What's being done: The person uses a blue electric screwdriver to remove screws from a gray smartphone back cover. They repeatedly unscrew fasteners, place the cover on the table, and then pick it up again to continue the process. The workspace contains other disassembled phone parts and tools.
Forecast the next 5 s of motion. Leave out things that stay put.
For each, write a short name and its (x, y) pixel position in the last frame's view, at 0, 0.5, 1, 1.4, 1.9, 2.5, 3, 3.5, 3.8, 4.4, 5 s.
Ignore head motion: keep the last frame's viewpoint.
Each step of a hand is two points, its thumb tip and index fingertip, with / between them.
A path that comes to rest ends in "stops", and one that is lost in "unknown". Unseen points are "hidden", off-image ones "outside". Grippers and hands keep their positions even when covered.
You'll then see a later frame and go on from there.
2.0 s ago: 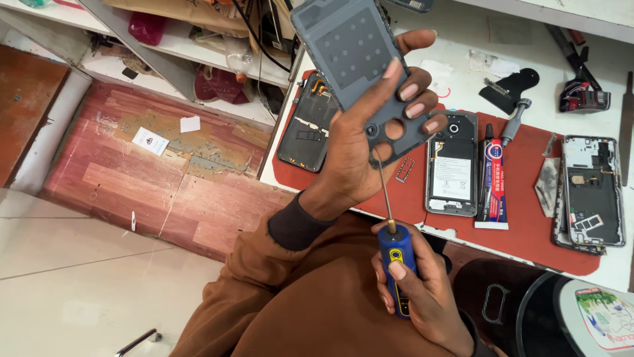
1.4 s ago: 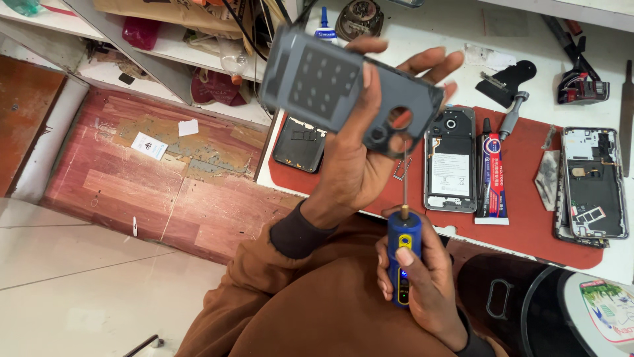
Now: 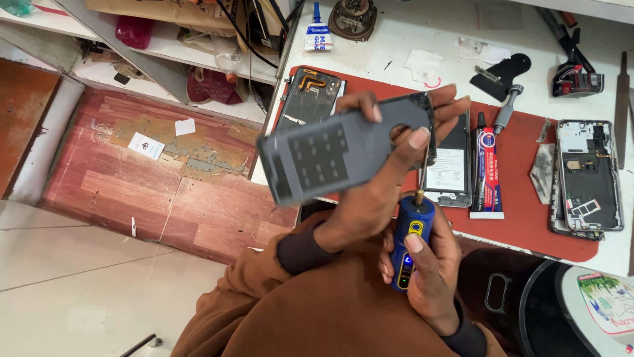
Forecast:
gray smartphone back cover: (345, 149) (346, 160) (344, 160) (336, 164) (332, 149) (333, 167) (341, 148) (342, 161) (343, 161) (340, 167) (337, 177)
blue electric screwdriver: (411, 241) (409, 236) (429, 233) (416, 238) (435, 239) (408, 236) (406, 235) (420, 238) (417, 238) (411, 240) (403, 238)
left hand: (425, 131)/(400, 115) (420, 140)/(435, 116) (413, 134)/(388, 119) (421, 154)/(443, 133) (412, 144)/(392, 119) (406, 135)/(398, 117) (408, 137)/(380, 123) (416, 145)/(399, 131) (419, 146)/(400, 127) (417, 147)/(388, 134) (410, 154)/(408, 140)
right hand: (412, 234)/(402, 202) (406, 233)/(404, 198) (427, 232)/(428, 191) (410, 229)/(405, 197) (424, 229)/(414, 197) (405, 226)/(396, 197) (401, 227)/(398, 199) (412, 229)/(406, 198) (412, 228)/(408, 197) (407, 234)/(404, 202) (401, 233)/(400, 196)

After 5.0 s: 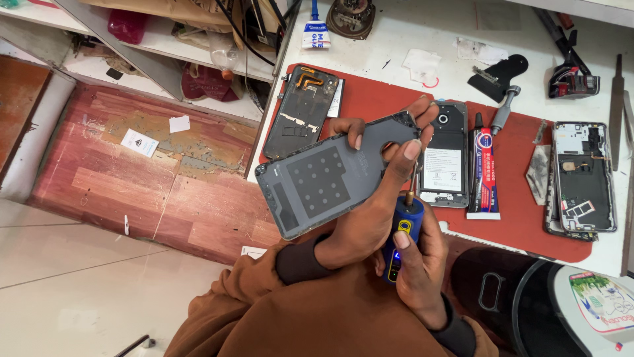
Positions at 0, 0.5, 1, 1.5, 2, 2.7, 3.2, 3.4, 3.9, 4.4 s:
gray smartphone back cover: (339, 175) (337, 172) (336, 149) (336, 137) (345, 157) (330, 178) (314, 130) (324, 133) (302, 106) (315, 100)
blue electric screwdriver: (403, 237) (416, 235) (443, 229) (441, 233) (410, 232) (426, 231) (457, 221) (458, 222) (428, 226) (396, 256)
left hand: (413, 152)/(411, 138) (414, 142)/(380, 137) (412, 155)/(387, 138) (411, 162)/(378, 126) (398, 160)/(376, 143) (410, 175)/(392, 156) (391, 174)/(375, 141) (391, 169)/(378, 131) (315, 88)/(343, 113) (317, 75)/(349, 117)
right hand: (402, 231)/(400, 195) (407, 229)/(402, 198) (425, 228)/(437, 194) (424, 233)/(442, 198) (394, 235)/(407, 199) (409, 229)/(428, 197) (434, 224)/(450, 186) (435, 220)/(451, 187) (411, 234)/(419, 195) (385, 256)/(378, 226)

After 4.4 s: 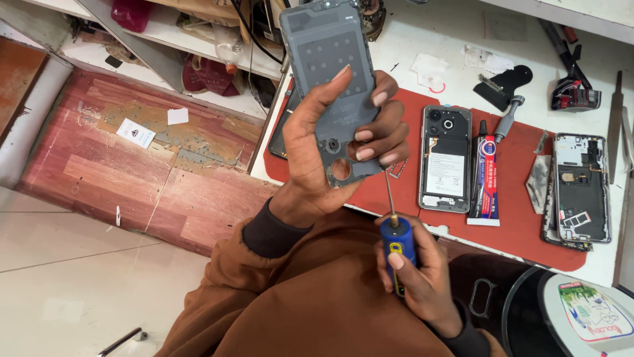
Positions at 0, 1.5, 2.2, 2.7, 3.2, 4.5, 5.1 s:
gray smartphone back cover: (334, 93) (330, 95) (341, 91) (347, 98) (336, 81) (346, 97) (338, 108)
blue electric screwdriver: (399, 254) (397, 263) (392, 264) (390, 268) (401, 265) (390, 263) (407, 253)
left hand: (338, 68)/(367, 112) (345, 93)/(361, 113) (312, 75)/(380, 71) (328, 71)/(396, 86) (325, 63)/(395, 69) (328, 69)/(403, 65) (403, 168)/(421, 128)
right hand: (389, 253)/(382, 224) (388, 264)/(376, 222) (384, 258)/(369, 230) (381, 260)/(369, 237) (393, 262)/(379, 236) (378, 256)/(370, 232) (397, 248)/(394, 219)

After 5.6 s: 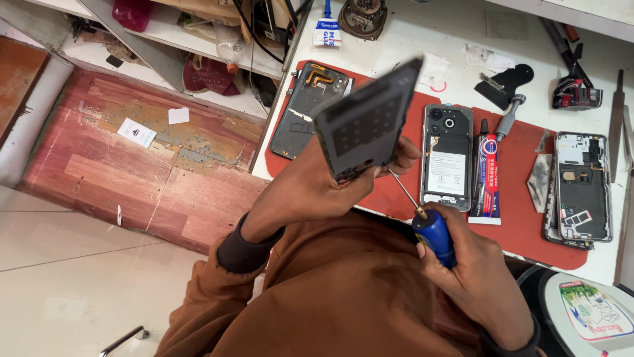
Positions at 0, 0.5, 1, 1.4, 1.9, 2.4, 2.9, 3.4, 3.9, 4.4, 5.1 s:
gray smartphone back cover: (367, 121) (331, 90) (329, 113) (331, 126) (343, 118) (327, 111) (328, 109) (329, 108) (331, 96) (330, 102) (326, 110)
blue electric screwdriver: (435, 238) (440, 238) (416, 245) (403, 247) (423, 234) (427, 236) (421, 235) (422, 234) (423, 232) (431, 235) (421, 234)
left hand: (373, 171)/(406, 145) (385, 170)/(401, 142) (406, 169)/(408, 136) (415, 170)/(413, 144) (413, 187)/(423, 158) (401, 176)/(410, 137) (401, 172)/(405, 139) (402, 169)/(404, 134) (391, 172)/(397, 152) (393, 181)/(403, 148) (406, 193)/(399, 147)
right hand: (418, 246)/(431, 208) (420, 246)/(431, 208) (402, 241)/(402, 211) (393, 244)/(389, 215) (407, 233)/(413, 202) (409, 243)/(419, 201) (404, 239)/(411, 209) (406, 238)/(413, 207) (405, 237)/(416, 205) (412, 240)/(421, 199) (404, 239)/(417, 203)

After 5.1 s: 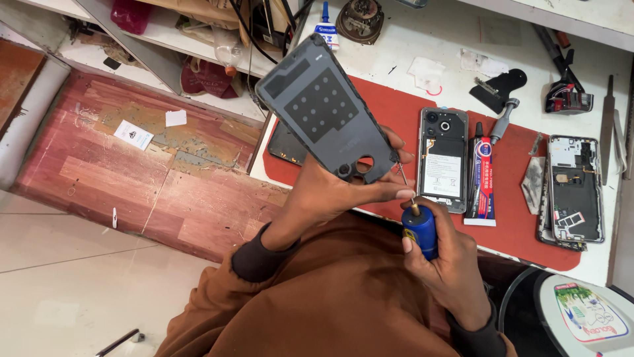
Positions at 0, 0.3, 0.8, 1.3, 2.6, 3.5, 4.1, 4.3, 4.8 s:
gray smartphone back cover: (327, 111) (328, 113) (326, 110) (330, 108) (327, 102) (336, 75) (309, 73) (338, 86) (367, 150)
blue electric screwdriver: (419, 234) (417, 233) (420, 234) (416, 234) (416, 234) (415, 222) (464, 221) (444, 232) (424, 232)
left hand: (404, 192)/(397, 147) (405, 188)/(403, 146) (397, 171)/(396, 137) (387, 172)/(399, 142) (386, 174)/(390, 148) (399, 136)/(401, 104) (381, 139)/(377, 112) (390, 145)/(385, 110) (375, 174)/(334, 159)
right hand: (402, 239)/(414, 203) (401, 238)/(410, 205) (409, 224)/(403, 197) (400, 236)/(395, 209) (401, 241)/(400, 210) (411, 205)/(392, 188) (460, 207)/(453, 180) (437, 222)/(423, 188) (419, 218)/(410, 183)

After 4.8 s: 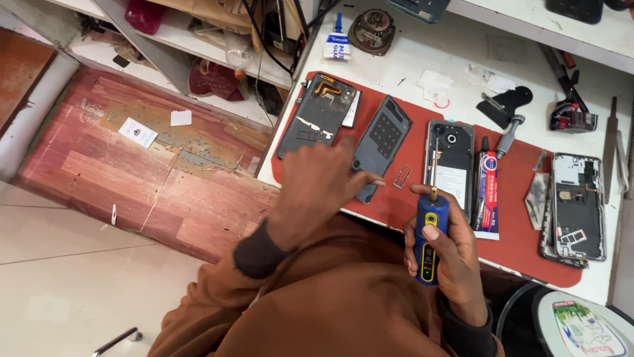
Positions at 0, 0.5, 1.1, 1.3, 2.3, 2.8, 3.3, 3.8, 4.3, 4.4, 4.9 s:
gray smartphone back cover: (378, 147) (378, 147) (378, 147) (378, 147) (378, 147) (378, 147) (378, 147) (378, 147) (378, 147) (378, 147) (371, 170)
blue electric screwdriver: (430, 238) (474, 239) (455, 214) (463, 197) (513, 173) (539, 180) (551, 186) (536, 186) (361, 245) (358, 248) (427, 225)
white charging cable: (258, 79) (235, 82) (235, 114) (227, 133) (344, 147) (333, 145) (333, 141) (326, 153) (278, 282) (295, 277) (352, 273)
left hand: (382, 179)/(342, 163) (251, 90)/(234, 93) (260, 184)/(258, 181) (242, 227)/(244, 218) (385, 188)/(395, 167) (436, 201)/(441, 166) (437, 202)/(445, 167) (422, 223)/(441, 186) (355, 189)/(352, 160) (363, 196)/(367, 164) (378, 199)/(339, 150)
right hand: (426, 224)/(417, 188) (496, 227)/(464, 176) (486, 192)/(448, 152) (496, 175)/(457, 137) (584, 173)/(551, 138) (608, 195)/(589, 156) (614, 208)/(611, 163) (595, 209)/(602, 154) (390, 257)/(379, 196) (374, 262)/(367, 208) (462, 216)/(448, 160)

